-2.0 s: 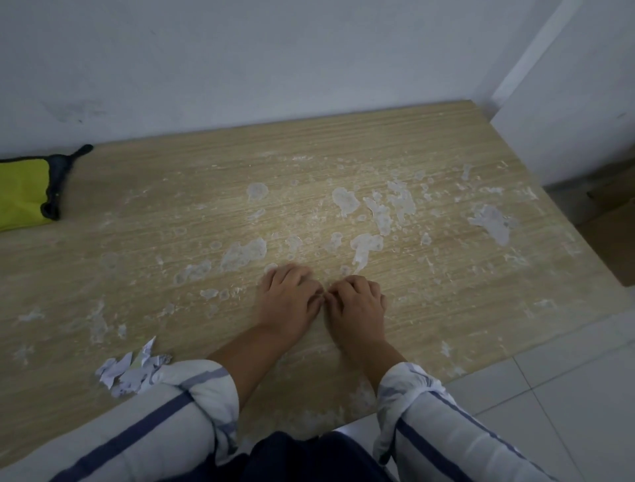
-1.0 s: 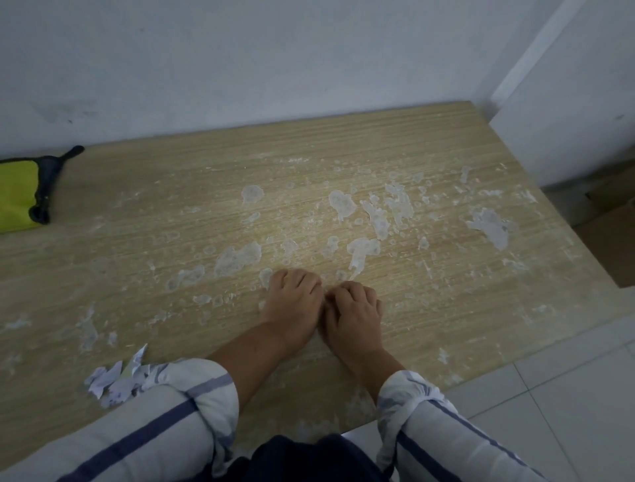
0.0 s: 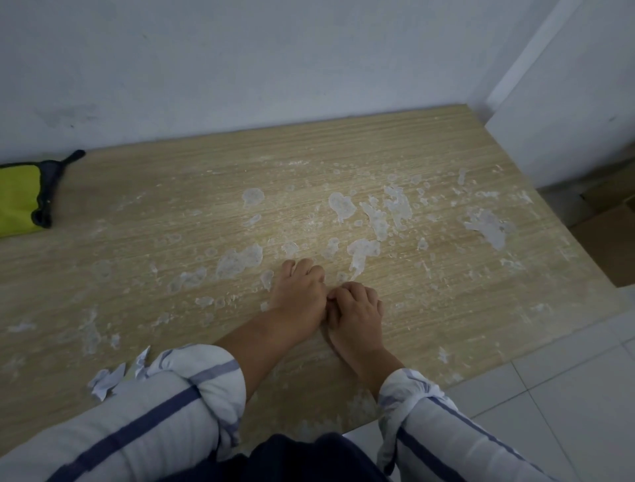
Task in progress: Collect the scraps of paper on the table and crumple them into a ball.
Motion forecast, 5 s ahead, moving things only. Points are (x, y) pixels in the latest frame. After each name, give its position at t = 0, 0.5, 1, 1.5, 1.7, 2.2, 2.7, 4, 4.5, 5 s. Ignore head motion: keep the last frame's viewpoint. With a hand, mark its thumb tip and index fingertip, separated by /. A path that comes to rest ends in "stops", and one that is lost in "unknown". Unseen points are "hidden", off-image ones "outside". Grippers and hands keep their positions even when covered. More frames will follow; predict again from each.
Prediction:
left hand: (325, 293)/(319, 292) (287, 292)/(286, 281) (293, 298)/(291, 288) stops
right hand: (333, 303)/(330, 303) (323, 304)/(325, 301) (320, 298)/(326, 295) (318, 293)/(326, 287) (327, 293)/(328, 285) (325, 295)/(328, 285) (326, 292)/(326, 284) (329, 309)/(325, 304) (325, 296)/(321, 296) (320, 297)/(323, 298)

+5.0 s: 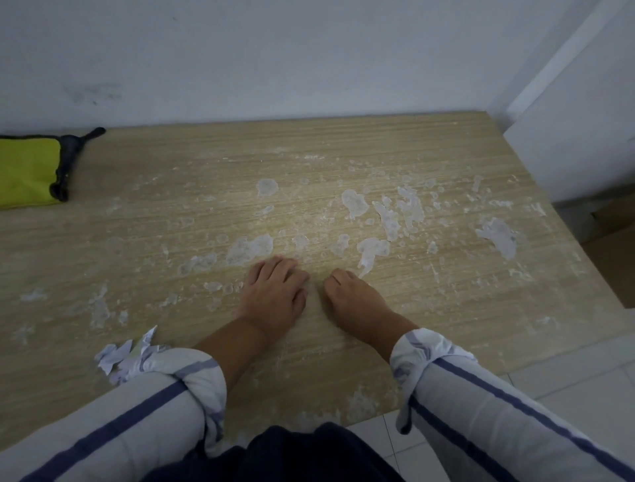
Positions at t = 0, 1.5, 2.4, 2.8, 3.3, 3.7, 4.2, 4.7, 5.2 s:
left hand: (301, 289)/(299, 279) (318, 292)/(324, 299) (317, 286)/(334, 291) (318, 285)/(337, 288) (315, 286)/(327, 293) (321, 292)/(334, 293) (316, 303)/(319, 300) (317, 294)/(317, 291) (320, 274)/(323, 278)
right hand: (328, 291)/(330, 293) (353, 271)/(344, 267) stops

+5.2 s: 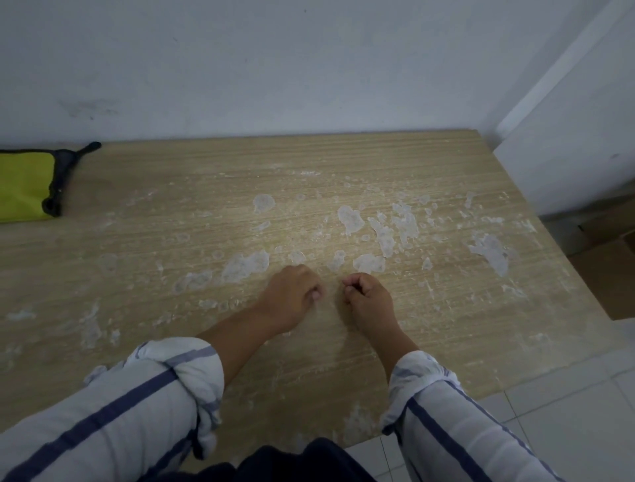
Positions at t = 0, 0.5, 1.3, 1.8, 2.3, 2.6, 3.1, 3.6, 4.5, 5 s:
left hand: (316, 291)/(320, 295) (284, 272)/(288, 270) (95, 373)/(103, 348) (118, 368)/(115, 358) (115, 371)/(113, 362) (106, 368)/(108, 372) (162, 357)/(172, 330) (288, 310)/(278, 279) (283, 269)/(252, 243) (281, 273)/(253, 253)
right hand: (348, 289)/(342, 286) (298, 290)/(291, 277) (133, 381)/(141, 387) (138, 376)/(145, 374) (143, 388)/(137, 351) (148, 383)/(150, 350) (182, 357)/(195, 347) (301, 307)/(302, 295) (283, 241)/(289, 224) (264, 249)/(267, 238)

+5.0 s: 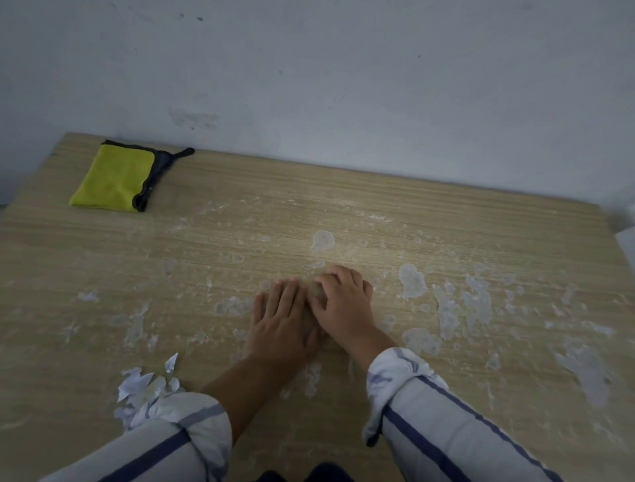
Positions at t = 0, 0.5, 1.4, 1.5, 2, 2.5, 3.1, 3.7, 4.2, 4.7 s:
left hand: (321, 323)/(299, 290) (315, 310)/(301, 288) (236, 313)/(240, 305) (198, 325)/(206, 316) (149, 422)/(159, 353) (123, 442)/(162, 360) (133, 433)/(163, 364) (144, 425)/(167, 393) (188, 412)/(204, 392) (330, 415)/(316, 379)
right hand: (311, 293)/(317, 279) (326, 282)/(326, 281) (264, 316)/(257, 328) (233, 332)/(231, 346) (143, 405)/(157, 401) (128, 427)/(155, 403) (172, 398)/(168, 402) (177, 399)/(182, 382) (230, 401)/(245, 377) (355, 408)/(365, 371)

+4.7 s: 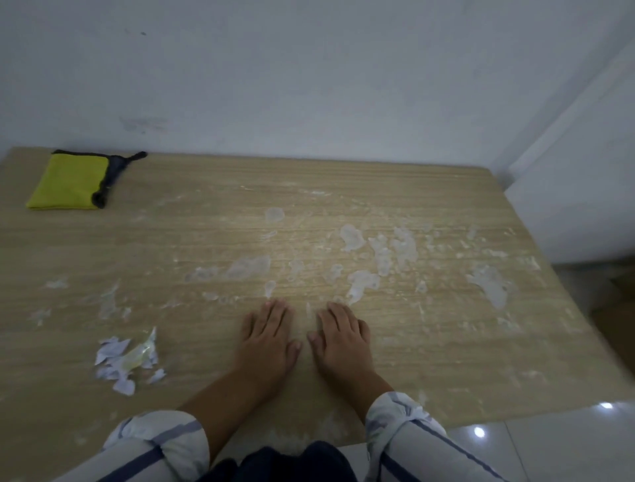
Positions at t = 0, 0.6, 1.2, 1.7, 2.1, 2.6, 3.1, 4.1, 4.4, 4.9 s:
left hand: (295, 346)/(282, 326) (368, 327)/(348, 304) (396, 318)/(374, 293) (397, 297)/(379, 269) (394, 272)/(381, 252) (387, 255)/(388, 247) (391, 248)/(384, 254) (382, 255)/(384, 256) (370, 249)/(375, 265) (285, 279)/(288, 289)
right hand: (313, 330)/(320, 309) (379, 326)/(379, 314) (399, 320)/(400, 308) (400, 296)/(400, 285) (398, 276)/(403, 265) (399, 271)/(404, 264) (395, 255)/(395, 247) (404, 247)/(400, 251) (375, 261)/(373, 265) (289, 280)/(294, 272)

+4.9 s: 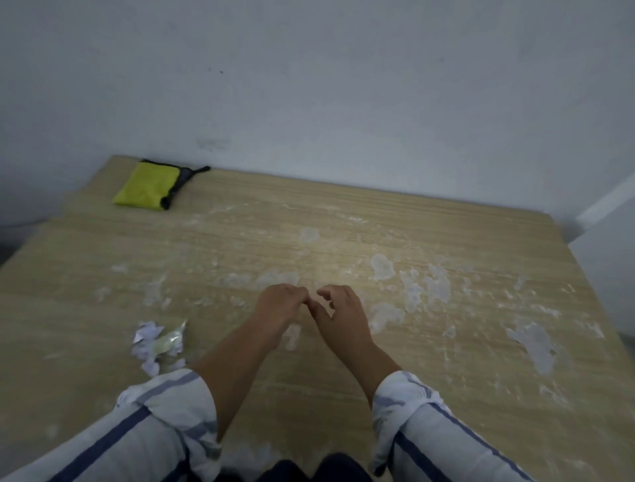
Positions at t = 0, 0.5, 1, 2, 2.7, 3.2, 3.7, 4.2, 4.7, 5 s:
pile of white paper scraps: (159, 346) (159, 346) (151, 347) (165, 344) (162, 341) (161, 339) (156, 336) (151, 333) (150, 333) (145, 333)
left hand: (306, 297)/(308, 307) (178, 299)/(182, 307) (141, 332)/(136, 338) (156, 337)/(154, 317) (145, 341)/(154, 325) (140, 350)/(150, 328) (144, 339)/(152, 326) (149, 329)/(156, 328) (143, 333)/(149, 328) (140, 330)/(137, 327)
right hand: (310, 298)/(317, 292) (191, 304)/(186, 300) (157, 335)/(160, 329) (179, 328)/(177, 303) (164, 354)/(187, 318) (169, 349)/(184, 310) (150, 351)/(164, 316) (147, 340)/(153, 329) (150, 333)/(156, 332) (145, 336)/(148, 329)

